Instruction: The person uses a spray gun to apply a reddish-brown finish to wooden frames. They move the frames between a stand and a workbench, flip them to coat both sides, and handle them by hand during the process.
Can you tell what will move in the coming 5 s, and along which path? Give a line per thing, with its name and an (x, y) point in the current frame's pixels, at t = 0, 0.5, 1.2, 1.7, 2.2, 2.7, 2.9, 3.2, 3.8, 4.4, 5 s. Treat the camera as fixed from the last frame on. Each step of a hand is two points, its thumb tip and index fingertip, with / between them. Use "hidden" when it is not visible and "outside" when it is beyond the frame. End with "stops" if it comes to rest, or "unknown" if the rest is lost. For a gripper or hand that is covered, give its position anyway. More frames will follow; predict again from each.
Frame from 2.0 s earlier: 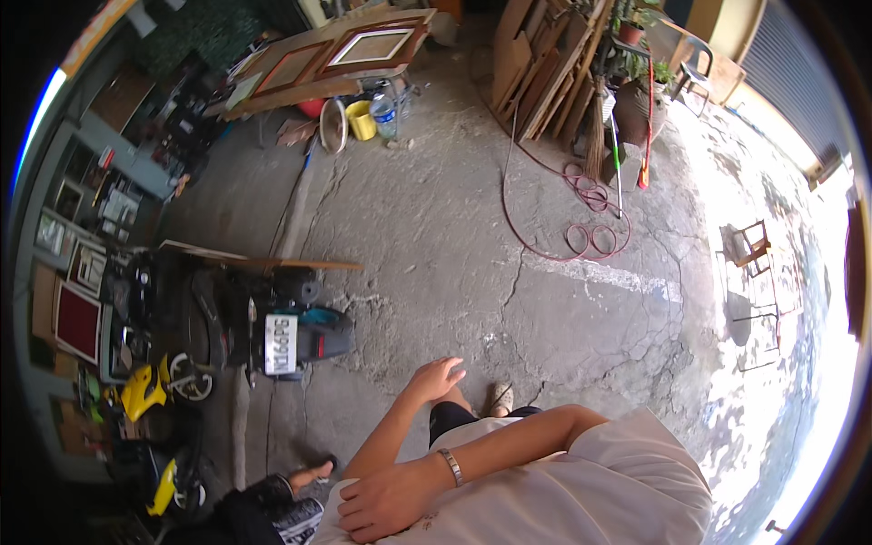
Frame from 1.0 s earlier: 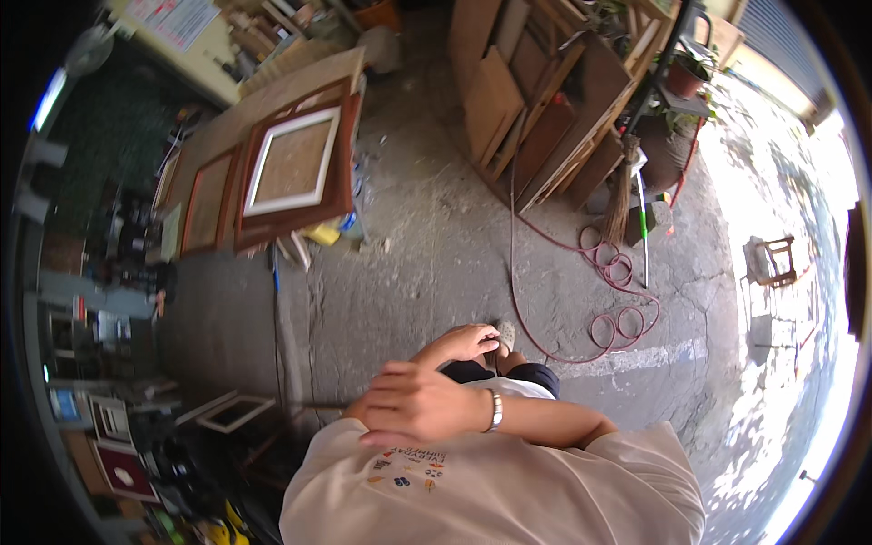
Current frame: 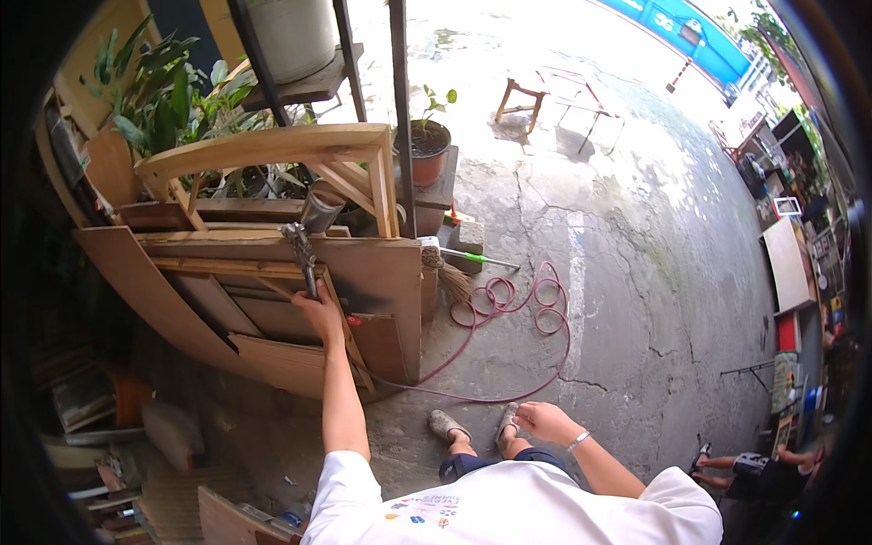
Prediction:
metal spray gun with paint cup: (305, 243) (257, 260) (661, 323) (765, 262) (772, 188) (754, 142) (742, 125) (712, 97) (681, 59) (676, 48) (673, 44)
red air hose: (477, 401) (497, 390) (630, 389) (614, 339) (664, 299) (662, 239) (660, 227) (654, 197) (646, 166) (667, 104) (668, 93)
left hand: (318, 281)/(311, 293) (285, 303)/(279, 306) (596, 361)/(579, 350) (715, 316)/(709, 311) (695, 277)/(689, 278) (655, 217)/(652, 220) (658, 204)/(655, 208) (650, 173)/(649, 176) (651, 143)/(647, 145) (667, 52)/(664, 50) (673, 67)/(672, 66)
right hand: (515, 421)/(524, 420) (514, 419)/(521, 416) (613, 371)/(635, 320) (730, 273)/(726, 274) (760, 203)/(756, 205) (748, 151)/(744, 154) (737, 134)/(733, 138) (710, 107)/(708, 112) (683, 68)/(678, 70) (680, 58)/(672, 59) (675, 49)/(667, 51)

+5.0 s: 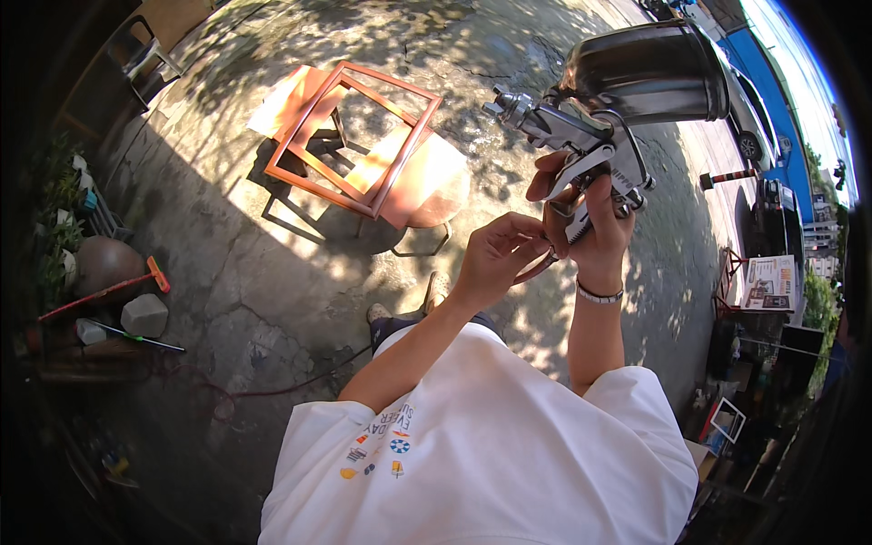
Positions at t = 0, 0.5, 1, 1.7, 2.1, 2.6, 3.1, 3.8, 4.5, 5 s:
metal spray gun with paint cup: (599, 134) (589, 149) (601, 163) (603, 174) (594, 170) (621, 105) (544, 94) (478, 193) (465, 198) (506, 157)
red air hose: (534, 270) (530, 281) (536, 291) (553, 285) (545, 292) (447, 275) (441, 254) (420, 323) (429, 275) (460, 326)
left hand: (543, 242)/(547, 233) (540, 257)/(544, 242) (546, 265)/(552, 255) (557, 279)/(563, 266) (551, 313)/(546, 308) (395, 304)/(383, 312) (388, 285)/(378, 295) (374, 354)/(362, 354) (476, 252)/(483, 251) (444, 325)/(445, 348)
right hand: (611, 172)/(550, 158) (602, 193)/(557, 187) (609, 211)/(563, 195) (611, 216)/(576, 205) (597, 212)/(577, 194) (611, 117)/(606, 125) (536, 104)/(538, 108) (480, 206)/(481, 202) (468, 218)/(464, 221) (504, 174)/(501, 173)

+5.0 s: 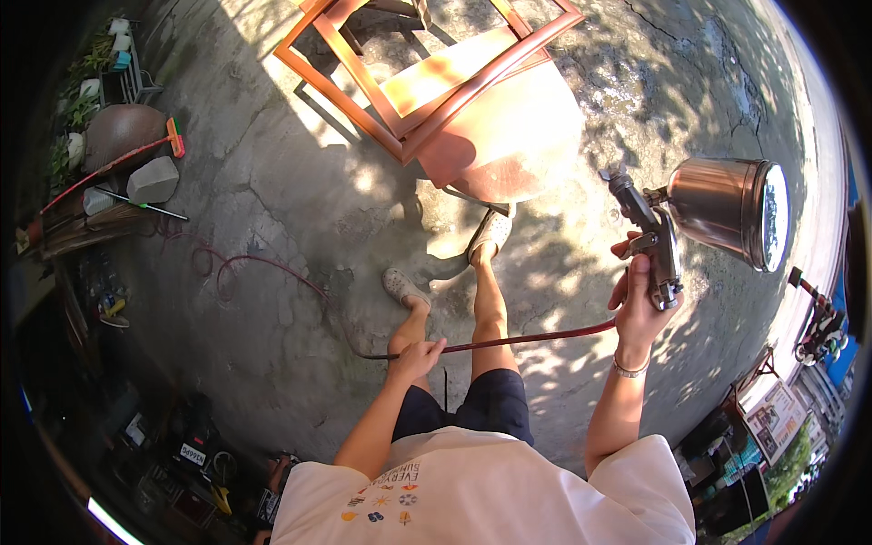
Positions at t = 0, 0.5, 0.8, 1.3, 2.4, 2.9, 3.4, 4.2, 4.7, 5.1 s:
metal spray gun with paint cup: (659, 218) (771, 153) (713, 117) (541, 228) (698, 42) (579, 149) (456, 232) (673, 5) (515, 129) (437, 182)
red air hose: (463, 346) (482, 278) (478, 273) (409, 330) (497, 246) (426, 314) (387, 346) (468, 227) (394, 311) (379, 334)
left hand: (444, 339)/(433, 361) (394, 287)/(387, 314) (390, 287)/(381, 315) (321, 327)/(313, 349) (400, 291)/(388, 316) (316, 317)/(307, 340) (287, 316)/(277, 336) (358, 253)/(347, 279) (283, 301)/(275, 325) (272, 307)/(265, 330)
right hand: (637, 253)/(632, 235) (759, 159)/(750, 156) (698, 131)/(691, 136) (535, 256)/(543, 252) (682, 44)/(677, 59) (562, 185)/(566, 188) (456, 264)/(468, 262) (656, 13)/(664, 35) (501, 160)/(512, 168) (434, 206)/(451, 210)

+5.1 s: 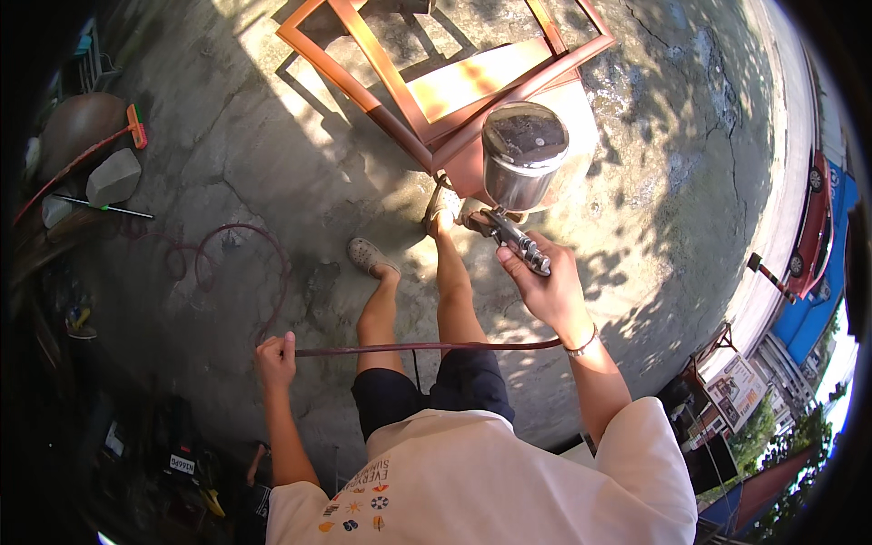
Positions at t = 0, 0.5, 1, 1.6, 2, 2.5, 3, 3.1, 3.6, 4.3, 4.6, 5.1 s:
metal spray gun with paint cup: (508, 221) (684, 70) (708, 14) (368, 69) outside outside (418, 14) (365, 38) outside outside outside (324, 108)
red air hose: (409, 346) (480, 245) (393, 195) (242, 268) (254, 191) (314, 83) (244, 199) (233, 224) (242, 184) (310, 65) (247, 177) (160, 174)
left hand: (291, 330)/(284, 354) (364, 278)/(352, 305) (247, 246)/(252, 277) (119, 246)/(126, 271) (132, 204)/(131, 231) (159, 130)/(147, 167) (117, 186)/(116, 217) (113, 199)/(114, 229) (119, 201)/(122, 232) (158, 123)/(151, 161) (126, 162)/(121, 190) (102, 88)/(93, 110)
right hand: (509, 248)/(519, 249) (671, 76)/(668, 93) (686, 7)/(678, 15) (362, 80)/(368, 85) (434, 6)/(439, 14) outside (400, 33)/(407, 39) (351, 64)/(364, 66) outside outside outside/(443, 9) (280, 134)/(284, 143)

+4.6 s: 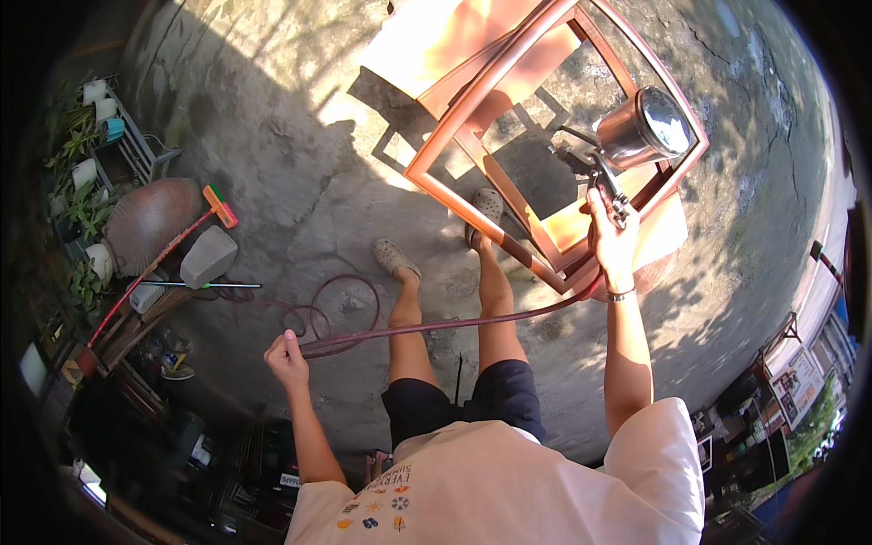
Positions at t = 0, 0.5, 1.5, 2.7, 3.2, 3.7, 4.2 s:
metal spray gun with paint cup: (608, 166) (520, 333) (497, 375) (537, 381) (477, 357) (343, 279) (556, 356)
red air hose: (422, 328) (322, 324) (304, 304) (322, 292) (274, 276) (191, 229) (311, 246)
left hand: (288, 330)/(290, 350) (203, 246)/(201, 264) (190, 244)/(179, 255) (211, 222)/(191, 230) (191, 153)/(175, 171) (162, 75)/(149, 96) (219, 106)/(192, 120)
right hand: (593, 189)/(589, 194) (490, 354)/(487, 351) (480, 372)/(472, 363) (522, 373)/(515, 364) (452, 354)/(442, 351) (317, 296)/(325, 301) (542, 349)/(524, 350)

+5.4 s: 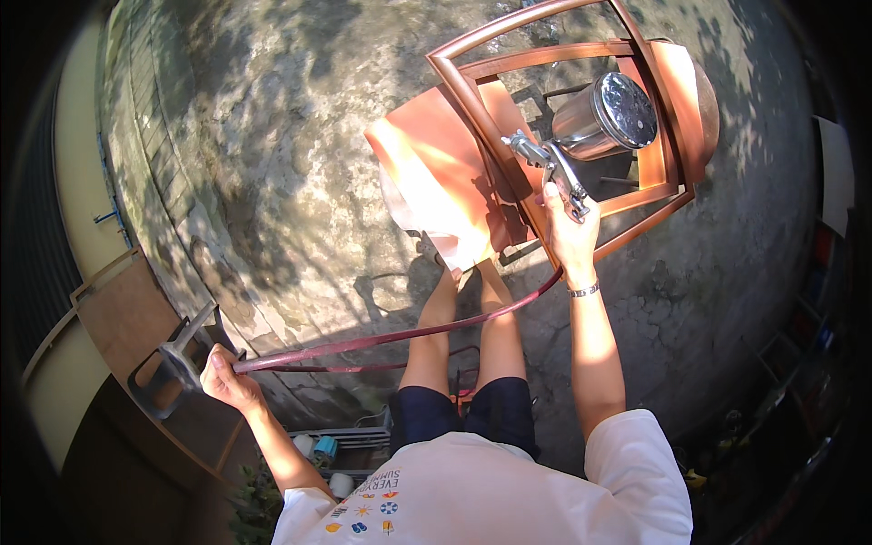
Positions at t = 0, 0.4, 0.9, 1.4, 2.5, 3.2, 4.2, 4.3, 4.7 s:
metal spray gun with paint cup: (559, 154) (622, 81) (732, 41) (569, 63) (688, 219) (496, 383) (289, 144) (333, 164) (465, 292)
red air hose: (388, 337) (419, 288) (511, 212) (424, 325) (311, 156) (244, 257) (146, 151) (160, 142) (224, 179)
left hand: (211, 352)/(233, 370) (237, 337)/(253, 360) (331, 282)/(331, 314) (224, 317)/(243, 346) (175, 65)/(176, 99) (153, 129)/(143, 150) (107, 48)/(98, 77) (112, 47)/(102, 78) (141, 69)/(126, 99)
right hand: (549, 183)/(547, 182) (606, 98)/(599, 111) (713, 41)/(704, 57) (569, 96)/(573, 106) (664, 218)/(648, 214) (476, 371)/(487, 363) (262, 153)/(272, 160) (301, 166)/(307, 172) (445, 281)/(445, 277)

